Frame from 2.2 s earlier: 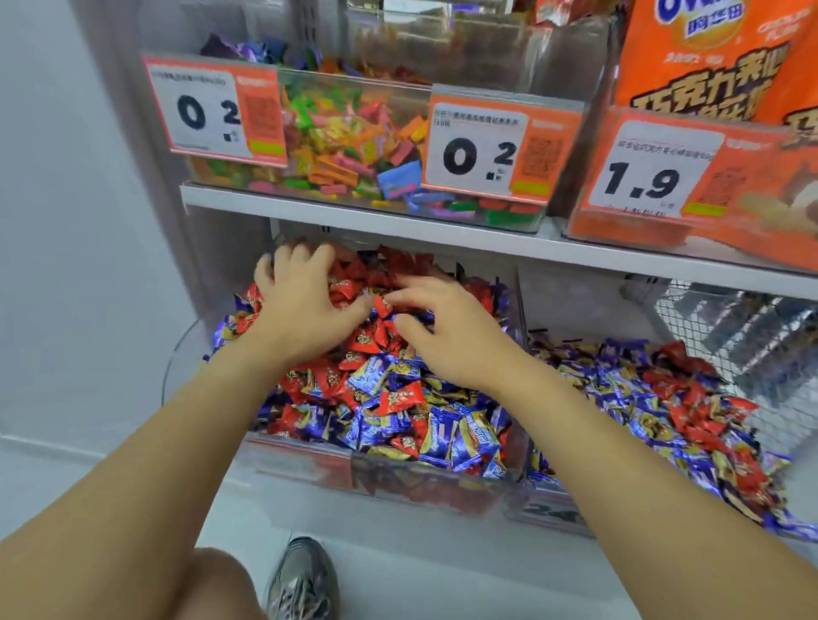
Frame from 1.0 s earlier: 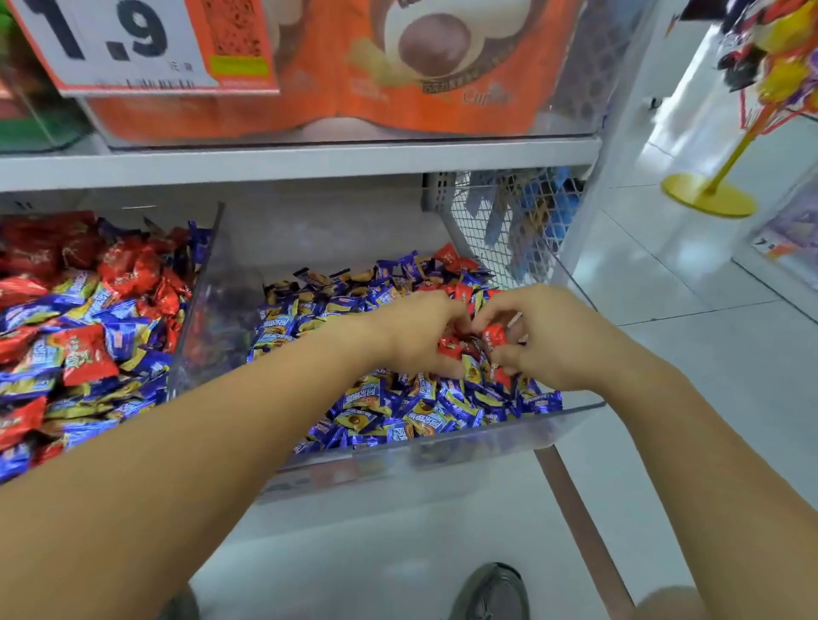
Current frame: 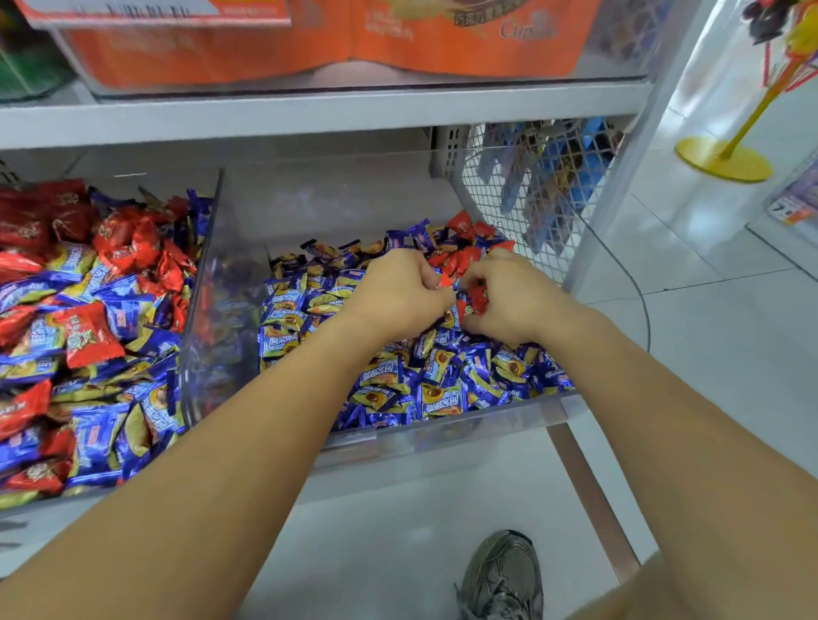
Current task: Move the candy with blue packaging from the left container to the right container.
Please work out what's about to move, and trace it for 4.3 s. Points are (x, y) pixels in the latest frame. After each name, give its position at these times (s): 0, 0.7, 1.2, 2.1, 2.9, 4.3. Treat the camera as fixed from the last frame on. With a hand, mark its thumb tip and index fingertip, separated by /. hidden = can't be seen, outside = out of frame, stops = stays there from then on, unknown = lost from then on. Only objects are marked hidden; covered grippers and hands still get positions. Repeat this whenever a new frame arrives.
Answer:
bunch of red-wrapped candies: (463, 289) (433, 263) (233, 255) hidden hidden hidden
small bunch of red-wrapped candies: hidden hidden hidden (443, 253) (422, 282) (459, 222)
red-wrapped candy: hidden hidden hidden (260, 335) hidden (393, 341)
left hand: (447, 290)/(434, 289) (401, 244)/(436, 258) (212, 235)/(223, 242) (237, 275)/(272, 264) (357, 348)/(355, 309) (406, 355)/(388, 324)
right hand: (464, 324)/(461, 282) (439, 255)/(419, 246) (249, 270)/(245, 244) (462, 277)/(428, 256) (425, 304)/(411, 274) (456, 211)/(461, 229)

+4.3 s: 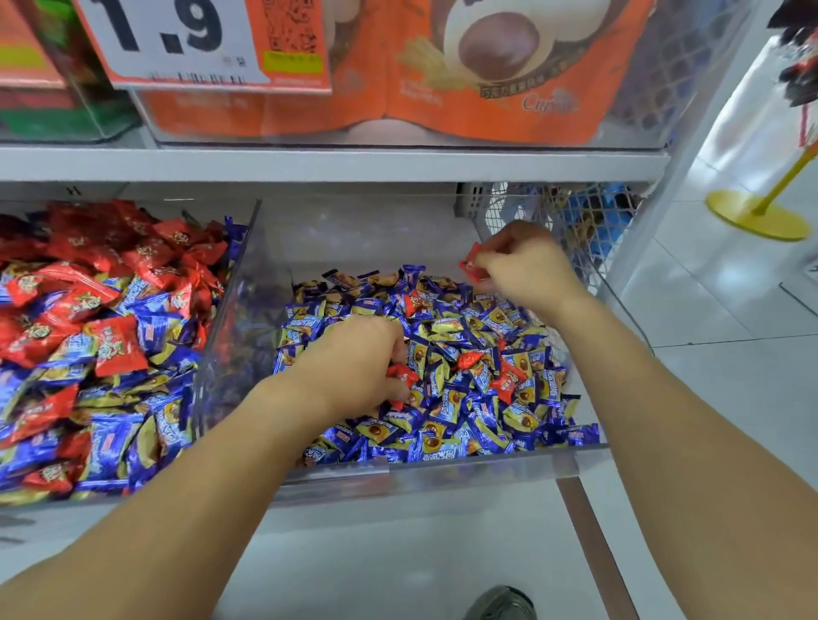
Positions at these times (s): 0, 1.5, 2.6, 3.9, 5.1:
small bunch of red-wrapped candies: (477, 265) (490, 321) (546, 306) (63, 273) hidden
red-wrapped candy: (401, 376) hidden (517, 376) hidden hidden
left hand: (413, 391)/(398, 358) (403, 398)/(373, 398) (525, 399)/(498, 366) outside (362, 446)/(376, 383)
right hand: (475, 254)/(478, 272) (460, 339)/(468, 327) (533, 319)/(521, 296) (12, 306)/(17, 197) (490, 459)/(465, 345)

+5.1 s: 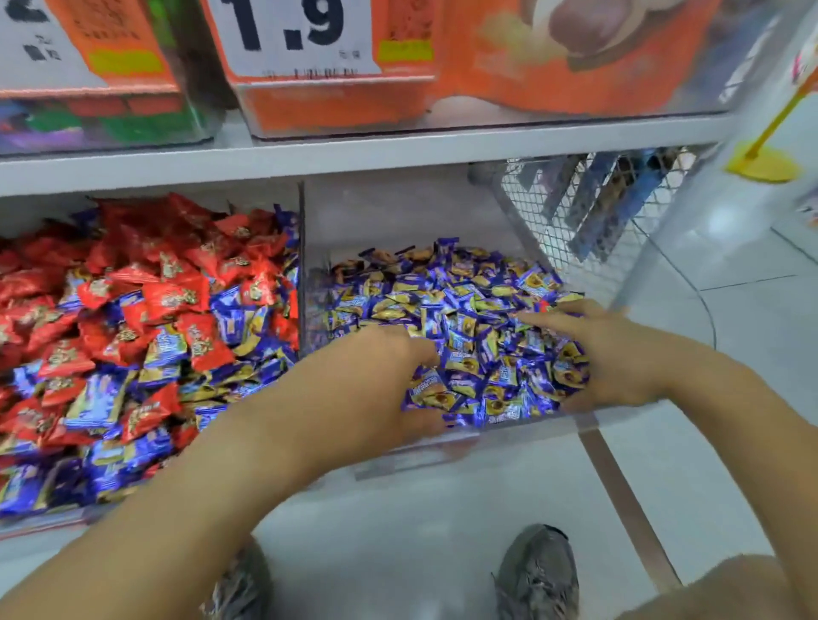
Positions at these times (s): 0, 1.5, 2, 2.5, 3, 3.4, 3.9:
red-wrapped candy: hidden hidden hidden (507, 267) (405, 317) (214, 264) hidden
left hand: (454, 413)/(450, 355) (554, 352)/(541, 310) (536, 388)/(514, 350) (507, 281)/(475, 264) (389, 305)/(392, 321) (167, 352)/(156, 354) (123, 469)/(124, 386)
right hand: (549, 414)/(513, 312) (560, 306)/(520, 299) (524, 322)/(524, 299) (506, 259)/(494, 233) (416, 317)/(406, 305) (190, 262)/(190, 260) (243, 249)/(268, 271)

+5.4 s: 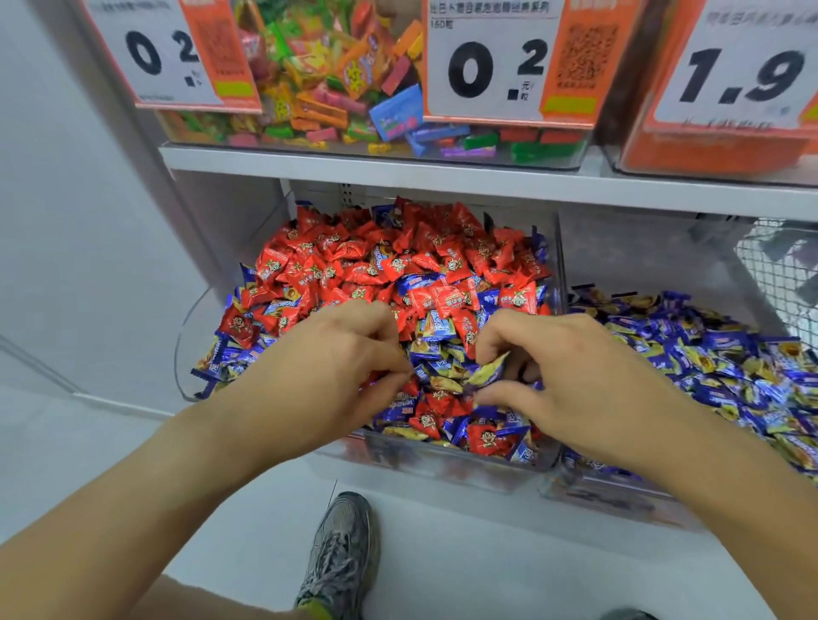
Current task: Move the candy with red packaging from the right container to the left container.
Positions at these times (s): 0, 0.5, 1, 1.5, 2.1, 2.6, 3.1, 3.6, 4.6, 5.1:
bunch of blue-wrapped candies: (489, 372) (500, 369) (490, 393) (501, 374) (518, 302) (615, 304) hidden hidden hidden hidden
bunch of blue-wrapped candies: hidden (381, 343) (393, 406) (380, 398) (367, 374) (524, 314) hidden hidden hidden hidden
left hand: (406, 381)/(410, 378) (413, 285)/(395, 326) (419, 443)/(409, 393) (402, 422)/(392, 402) (397, 394)/(379, 385) (552, 325)/(556, 341) (721, 332)/(696, 310) (434, 424)/(446, 427) (386, 389)/(371, 327) (352, 316)/(365, 321)
right hand: (469, 399)/(486, 367) (508, 380)/(491, 380) (441, 424)/(465, 373) (465, 421)/(483, 383) (477, 325)/(492, 309) (591, 296)/(582, 273) (780, 323)/(791, 300) (547, 351)/(542, 348) (374, 387)/(389, 330) (428, 319)/(426, 326)

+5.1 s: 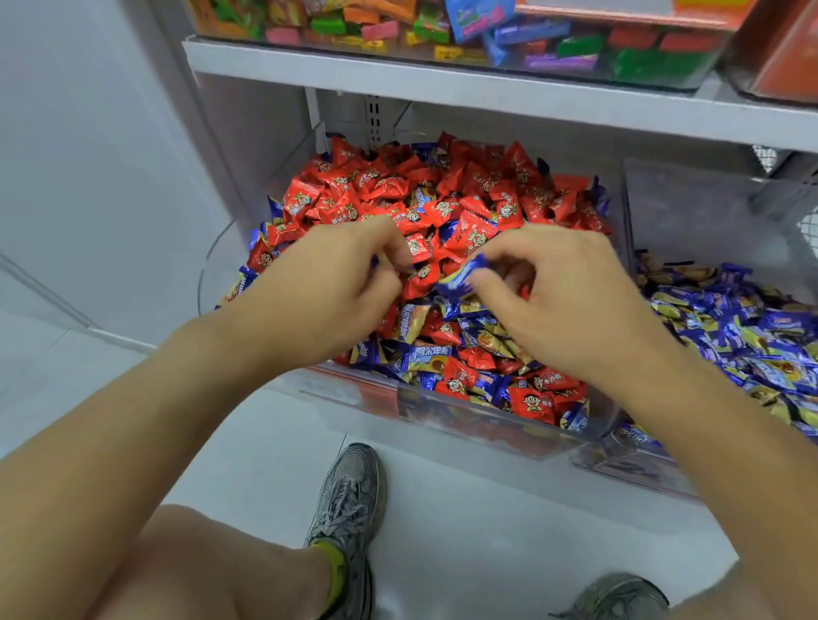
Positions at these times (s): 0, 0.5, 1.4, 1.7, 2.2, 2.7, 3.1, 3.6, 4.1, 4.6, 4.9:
handful of blue-wrapped candies: (460, 277) (535, 218) (514, 250) (509, 259) (574, 215) (584, 239) (561, 268) (580, 257) (550, 286) (605, 243) (577, 259)
handful of blue-wrapped candies: hidden hidden hidden hidden hidden (473, 297) (452, 264) (438, 256) (446, 262) (463, 279) (494, 300)
left hand: (394, 261)/(407, 268) (426, 299)/(405, 299) (492, 319)/(480, 290) (483, 312)/(473, 265) (501, 310)/(486, 257) (483, 312)/(477, 277) (470, 287)/(438, 269) (470, 264)/(436, 238) (470, 266)/(432, 248) (493, 294)/(516, 232) (540, 331)/(530, 300)
right hand: (478, 270)/(474, 278) (521, 217)/(541, 227) (499, 268)/(492, 226) (494, 275)/(480, 232) (538, 215)/(537, 194) (567, 242)/(545, 226) (497, 332)/(534, 282) (544, 304)/(546, 264) (524, 308)/(532, 296) (533, 265)/(561, 255) (515, 278)/(538, 270)

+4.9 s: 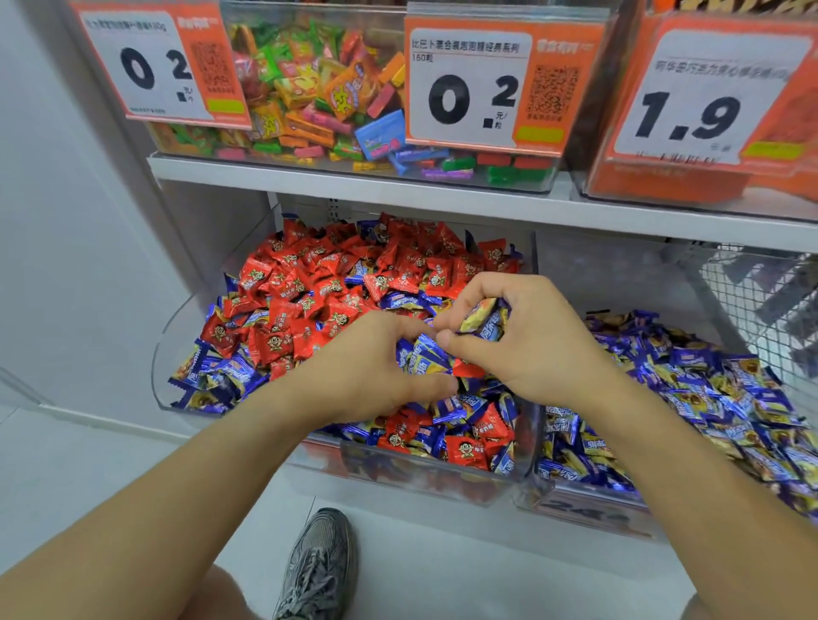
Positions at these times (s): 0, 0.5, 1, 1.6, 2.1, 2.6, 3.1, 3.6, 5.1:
handful of blue-wrapped candies: (484, 318) (501, 330) (490, 356) (467, 367) (604, 339) (775, 356) hidden hidden hidden
handful of blue-wrapped candies: (423, 357) (393, 323) (386, 331) (371, 328) (495, 313) (708, 334) hidden hidden hidden
left hand: (462, 382)/(456, 354) (431, 336)/(412, 341) (426, 343)/(412, 355) (413, 337)/(398, 349) (532, 301)/(531, 319) (721, 367)/(725, 320) (436, 400)/(432, 357) (384, 400)/(402, 376) (450, 314)/(410, 349)
right hand: (437, 337)/(453, 330) (441, 362)/(474, 339) (441, 383)/(457, 385) (426, 386)/(435, 367) (539, 349)/(554, 341) (747, 380)/(737, 332) (611, 328)/(593, 326) (431, 397)/(418, 369) (470, 383)/(467, 346)

